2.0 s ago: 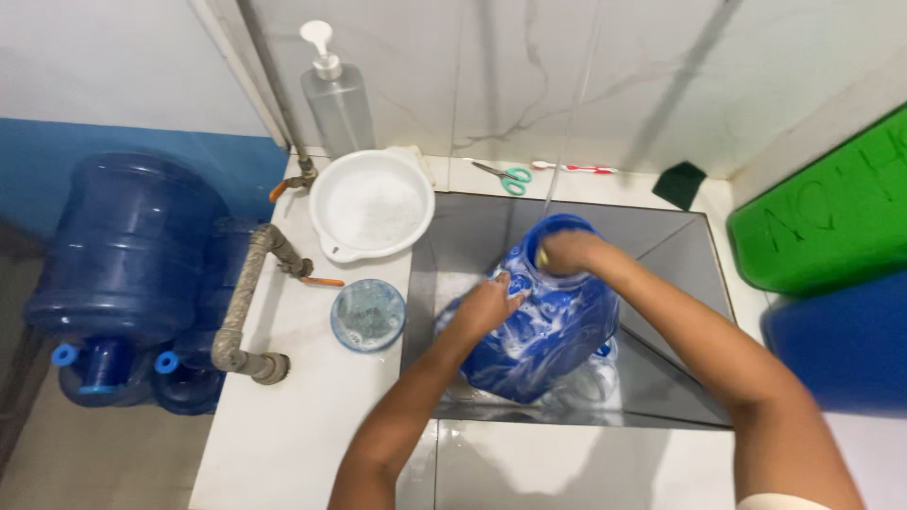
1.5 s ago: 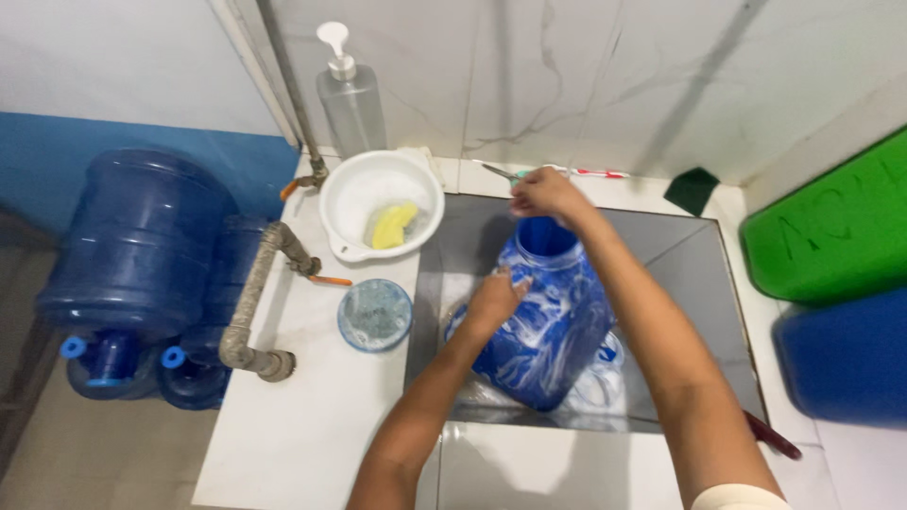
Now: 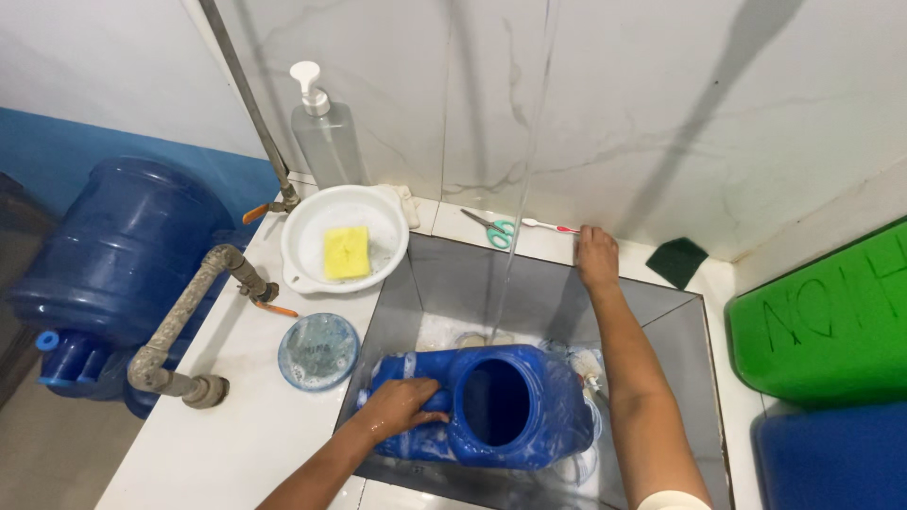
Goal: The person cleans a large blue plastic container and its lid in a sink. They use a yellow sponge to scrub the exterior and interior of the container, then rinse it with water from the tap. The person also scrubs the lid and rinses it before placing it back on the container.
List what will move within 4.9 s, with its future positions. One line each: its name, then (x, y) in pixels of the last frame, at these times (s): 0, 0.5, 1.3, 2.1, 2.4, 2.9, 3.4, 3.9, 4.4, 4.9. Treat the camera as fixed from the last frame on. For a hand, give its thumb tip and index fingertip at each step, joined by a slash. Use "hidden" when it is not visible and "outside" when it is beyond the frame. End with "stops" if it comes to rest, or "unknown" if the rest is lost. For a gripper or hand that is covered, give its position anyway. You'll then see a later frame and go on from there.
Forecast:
large blue plastic jerrycan with wide mouth: (479, 408) (472, 422) (469, 415) (351, 367) (344, 359) (325, 357) (320, 358) (371, 407) (375, 411) (314, 403)
red and white toothbrush: (558, 228) (553, 252) (516, 262) (567, 384) (564, 382) (578, 365) (540, 335) (587, 385) (578, 400) (563, 393)
left hand: (445, 421)/(432, 394) (439, 431)/(424, 407) (420, 405)/(413, 391) (190, 332)/(183, 339) (183, 330)/(178, 342) (182, 323)/(180, 329) (176, 331)/(175, 332) (202, 358)/(193, 363) (219, 367)/(202, 370) (188, 344)/(183, 339)
right hand: (575, 244)/(580, 234) (583, 265)/(577, 258) (540, 280)/(529, 266) (611, 429)/(594, 392) (608, 429)/(579, 391) (579, 389)/(577, 371) (550, 367)/(546, 350) (634, 430)/(607, 402) (630, 445)/(595, 411) (586, 412)/(568, 394)

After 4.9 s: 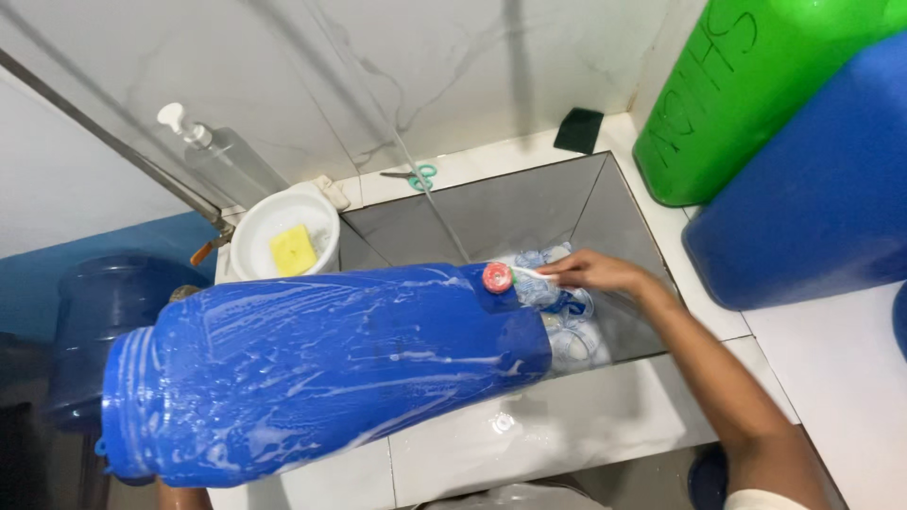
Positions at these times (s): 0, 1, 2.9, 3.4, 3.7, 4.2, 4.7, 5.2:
large blue plastic jerrycan with wide mouth: (326, 368) (447, 289) (488, 283) (480, 285) stops
red and white toothbrush: (539, 273) (477, 145) (468, 147) stops
long bottle brush with maroon handle: (666, 316) (666, 316) (554, 232) (523, 277) (528, 280) (550, 261) (535, 274) (572, 264)
left hand: (193, 363)/(188, 362) (365, 321)/(352, 281) (484, 262)/(491, 230) (470, 288)/(489, 246) (473, 292)/(497, 256) (477, 291)/(496, 256) (469, 299)/(489, 260) (468, 287)/(480, 248)
right hand: (552, 276)/(533, 269) (487, 153)/(467, 147) (722, 64)/(728, 76) (562, 243)/(575, 267) (556, 254)/(571, 273) (560, 258)/(572, 273) (602, 239)/(612, 253) (681, 226)/(687, 248)

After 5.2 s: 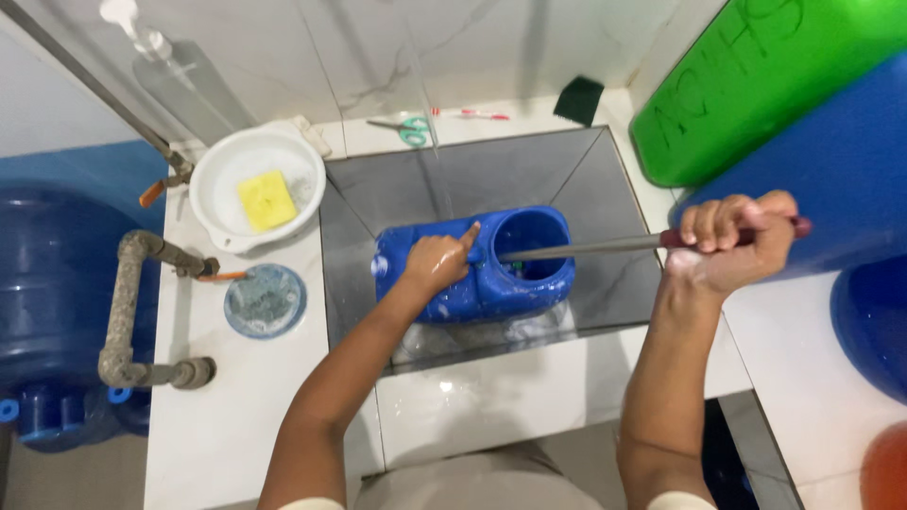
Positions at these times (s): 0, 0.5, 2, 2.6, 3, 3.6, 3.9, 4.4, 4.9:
long bottle brush with maroon handle: (624, 245) (616, 210) (549, 238) (550, 235) (535, 237) (577, 214) (547, 230) (654, 193) (801, 203)
left hand: (460, 264)/(476, 223) (483, 234)/(481, 203) (466, 252)/(465, 240) (462, 257)/(461, 248) (461, 258)/(460, 249) (455, 252)/(453, 242) (459, 248)/(457, 239) (464, 236)/(463, 225) (464, 227)/(466, 213)
right hand: (716, 214)/(718, 237) (851, 113)/(799, 145) (610, 181)/(586, 202) (603, 188)/(581, 209) (611, 192)/(584, 208) (704, 132)/(659, 168) (586, 153)/(574, 182) outside/(843, 113) outside

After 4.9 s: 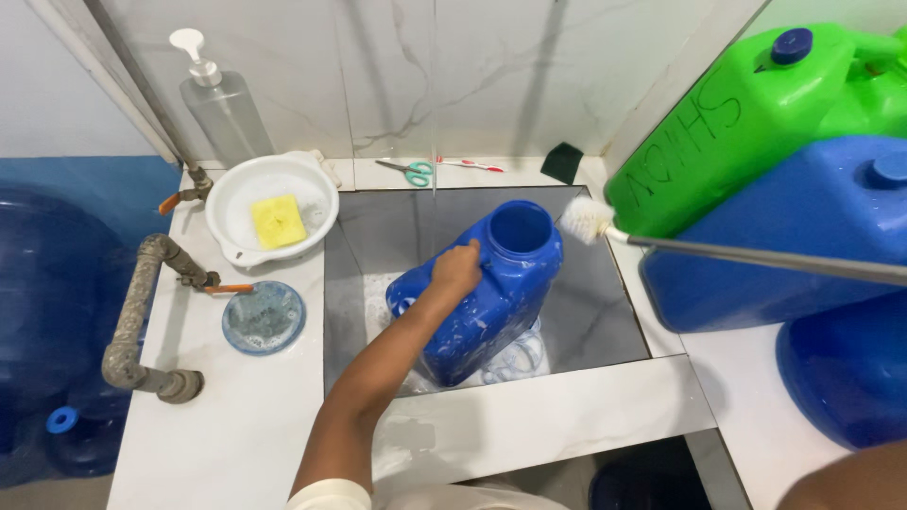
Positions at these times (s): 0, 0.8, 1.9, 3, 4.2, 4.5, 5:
large blue plastic jerrycan with wide mouth: (479, 295) (456, 289) (432, 303) (453, 268) (486, 268) (481, 269) (434, 295)
long bottle brush with maroon handle: (751, 256) (573, 318) stops
left hand: (470, 264)/(472, 251) (443, 264)/(428, 266) (415, 299)/(405, 292) (429, 238)/(423, 228) (478, 242)/(480, 214) (474, 254)/(472, 234) (404, 284)/(381, 283)
right hand: outside (461, 197)/(450, 198) (423, 185)/(419, 188) (442, 184)/(438, 189) stops

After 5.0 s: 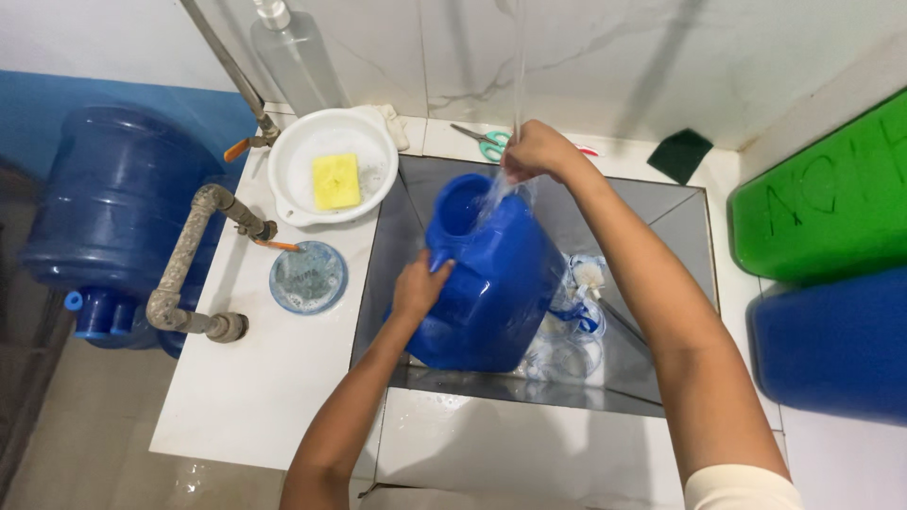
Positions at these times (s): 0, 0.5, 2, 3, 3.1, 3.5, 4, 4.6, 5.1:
large blue plastic jerrycan with wide mouth: (482, 280) (498, 261) (436, 265) (475, 247) (513, 244) (581, 243) (596, 235) (516, 282) (497, 272)
left hand: (451, 263)/(429, 257) (481, 236)/(465, 220) (345, 333)/(370, 334) (255, 308)/(282, 296) (287, 274)/(304, 247) (613, 251)/(600, 150) (493, 166)/(487, 108) (501, 269)/(488, 249) (484, 248)/(466, 232)
right hand: (510, 158)/(505, 165) (505, 167)/(501, 170) (486, 63)/(490, 36) (632, 158)/(643, 126) (661, 191)/(658, 171) (616, 242)/(603, 227) (661, 233)/(644, 225) (515, 257)/(506, 210) (514, 170)/(507, 172)

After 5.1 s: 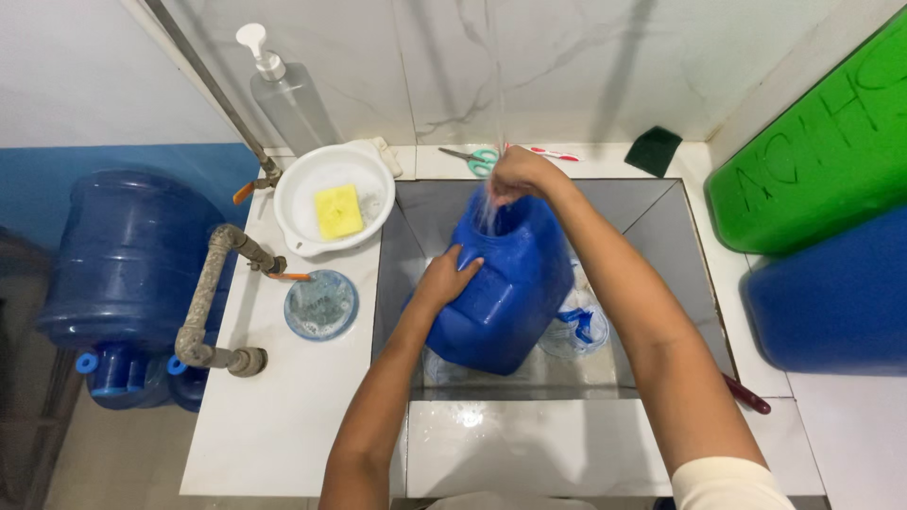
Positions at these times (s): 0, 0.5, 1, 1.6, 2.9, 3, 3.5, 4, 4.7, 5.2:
large blue plastic jerrycan with wide mouth: (496, 283) (518, 272) (484, 316) (358, 309) (413, 297) (414, 297) (417, 287) (427, 282) (430, 292) (481, 293)
dark green scouring pad: (653, 150) (653, 150) (662, 139) (584, 246) (510, 194) (503, 189) hidden hidden (616, 204) (631, 150)
left hand: (481, 262)/(462, 250) (520, 256)/(496, 243) (455, 324)/(445, 308) (198, 382)/(185, 328) (310, 321)/(300, 283) (311, 324)/(306, 283) (321, 311)/(317, 267) (332, 304)/(325, 260) (353, 305)/(340, 263) (442, 300)/(419, 268)
right hand: (499, 188)/(493, 190) (489, 176)/(487, 183) (634, 188)/(646, 147) (584, 254)/(570, 239) (498, 266)/(482, 268) (508, 219)/(491, 220) (502, 245)/(485, 249) (523, 285)/(507, 284) (624, 206)/(604, 205) (498, 175)/(500, 180)

